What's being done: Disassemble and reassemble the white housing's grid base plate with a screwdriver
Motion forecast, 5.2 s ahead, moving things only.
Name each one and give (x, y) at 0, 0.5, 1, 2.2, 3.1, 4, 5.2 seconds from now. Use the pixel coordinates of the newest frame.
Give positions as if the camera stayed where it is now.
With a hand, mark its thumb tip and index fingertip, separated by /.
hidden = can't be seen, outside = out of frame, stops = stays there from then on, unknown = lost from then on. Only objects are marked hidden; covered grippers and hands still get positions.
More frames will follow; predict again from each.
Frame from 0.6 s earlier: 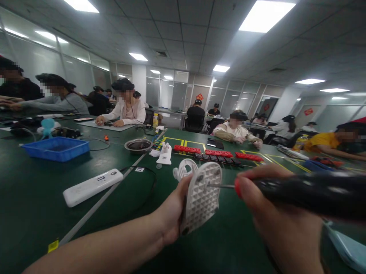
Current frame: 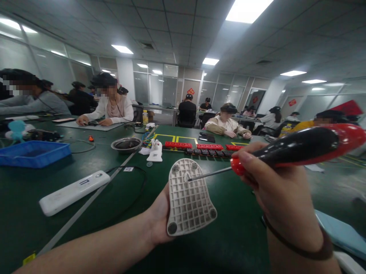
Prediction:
red and black screwdriver: (263, 158) (222, 157) (195, 183) (199, 183) stops
white clip housing with grid base: (190, 198) (190, 206) (185, 226) (179, 230) hidden (180, 201) (198, 171)
small white forked hinge bracket: (173, 173) (182, 174) (188, 197) (179, 205) (185, 189) hidden (217, 193)
left hand: (178, 176)/(201, 191) (187, 203)/(191, 188) (181, 230)/(194, 200) (172, 232)/(182, 221) unknown
right hand: (239, 153)/(241, 157) (215, 157)/(214, 148) (199, 183)/(191, 178) (170, 189)/(177, 201) (189, 166)/(188, 183) (191, 162)/(183, 169) (205, 156)/(203, 155)

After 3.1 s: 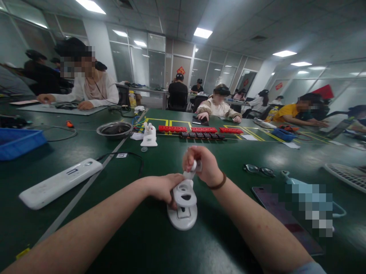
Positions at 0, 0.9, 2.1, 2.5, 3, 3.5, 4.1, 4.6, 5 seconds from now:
white clip housing with grid base: hidden (189, 181) (203, 151) (174, 191) (176, 200) stops
small white forked hinge bracket: (191, 169) hidden (218, 171) stops
round metal washer: hidden hidden hidden hidden hidden (172, 165) (179, 154) (182, 153) (164, 167)
right hand: (191, 147)/(190, 164) (190, 144)/(183, 151) (205, 137)/(203, 136) (173, 168)/(172, 173) (179, 166)/(179, 169) (169, 171)/(172, 160) (178, 159)/(179, 148) (181, 158)/(183, 146) (189, 148)/(191, 133)

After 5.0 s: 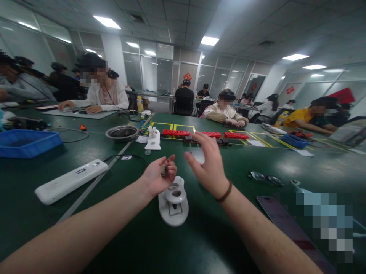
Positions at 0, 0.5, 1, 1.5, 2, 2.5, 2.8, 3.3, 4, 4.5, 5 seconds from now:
white clip housing with grid base: (174, 203) (174, 203) (174, 209) stops
small white forked hinge bracket: (217, 175) (217, 174) (181, 177) (178, 183) stops
round metal washer: (164, 170) hidden hidden hidden hidden hidden hidden (159, 170) (179, 160) (207, 147) (210, 149)
left hand: (167, 157)/(174, 156) (172, 166)/(172, 170) (177, 176)/(176, 183) (175, 183)/(174, 185) (179, 178)/(176, 184) (169, 161)/(168, 164) (159, 147)/(163, 149) (159, 151)/(170, 152) (174, 162)/(181, 159) (170, 158)/(172, 148) (170, 156)/(173, 149)
right hand: (188, 153)/(190, 137) (217, 178)/(220, 174) (183, 180)/(176, 171) (178, 189)/(169, 183) (178, 171)/(173, 171) (171, 167)/(166, 167) (163, 185)/(164, 188) (167, 176)/(161, 173) (186, 155)/(182, 159) (207, 141)/(205, 150) (211, 141)/(209, 149)

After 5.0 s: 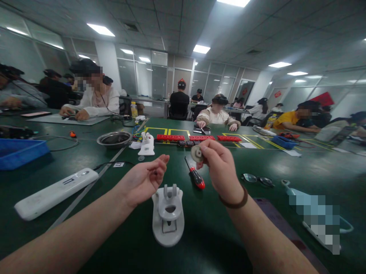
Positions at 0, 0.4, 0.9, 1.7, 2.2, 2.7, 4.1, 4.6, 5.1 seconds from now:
red and black screwdriver: (195, 175) (195, 175) (195, 175) (195, 175) (195, 175) hidden hidden (195, 174) (206, 156)
white clip housing with grid base: (168, 218) (168, 218) (168, 218) (171, 217) (171, 185) (165, 183) (168, 201) (169, 211) (169, 211)
small white forked hinge bracket: (170, 192) (170, 192) (170, 192) (169, 191) (167, 161) (163, 162) hidden hidden hidden
round metal washer: (198, 154) (195, 151) (196, 151) (190, 154) (184, 165) (166, 170) hidden hidden hidden
left hand: (161, 163)/(165, 154) (155, 157)/(156, 156) (160, 175)/(164, 160) (161, 223)/(163, 199) (169, 176)/(164, 183) (164, 174)/(160, 184) (164, 191)/(158, 199) (158, 172)/(153, 186) (145, 167)/(146, 169)
right hand: (198, 146)/(197, 155) (199, 146)/(198, 154) (202, 145)/(201, 154) (194, 148)/(193, 156) (187, 162)/(186, 165) (173, 173)/(172, 173) (171, 189)/(168, 177) (191, 169)/(190, 163) (205, 148)/(204, 147)

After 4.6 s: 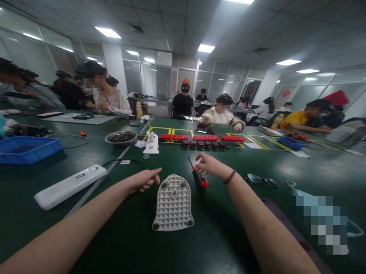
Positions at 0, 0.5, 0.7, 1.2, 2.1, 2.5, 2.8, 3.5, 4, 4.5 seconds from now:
red and black screwdriver: (198, 174) (210, 155) (249, 139) (266, 137) (303, 169) (293, 184) (290, 181) (243, 155) (231, 152) (243, 141)
small dark screw: hidden hidden hidden hidden (154, 170) (151, 200) (152, 203) (159, 185) (150, 181) (170, 158)
left hand: (163, 170)/(158, 183) (151, 165)/(151, 167) (149, 166)/(148, 160) (148, 165)/(147, 155) (157, 173)/(148, 199) (150, 196)/(147, 221) (150, 203)/(149, 229) (157, 189)/(154, 208) (151, 174)/(166, 187) (166, 188)/(165, 198)
right hand: (194, 168)/(193, 162) (209, 148)/(207, 147) (255, 129)/(250, 117) (293, 127)/(271, 111) unknown

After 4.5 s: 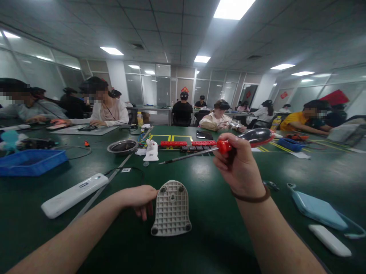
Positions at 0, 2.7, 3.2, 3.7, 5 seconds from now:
red and black screwdriver: (224, 147) hidden hidden hidden (202, 156)
white clip housing with grid base: (172, 209) (118, 202) (125, 201) (158, 193) (168, 198)
small white forked hinge bracket: hidden (122, 162) (125, 162) (151, 177) hidden
left hand: (163, 193)/(162, 203) (115, 203)/(166, 170) (122, 199)/(168, 172) (162, 174)/(183, 185) (168, 183)/(189, 196)

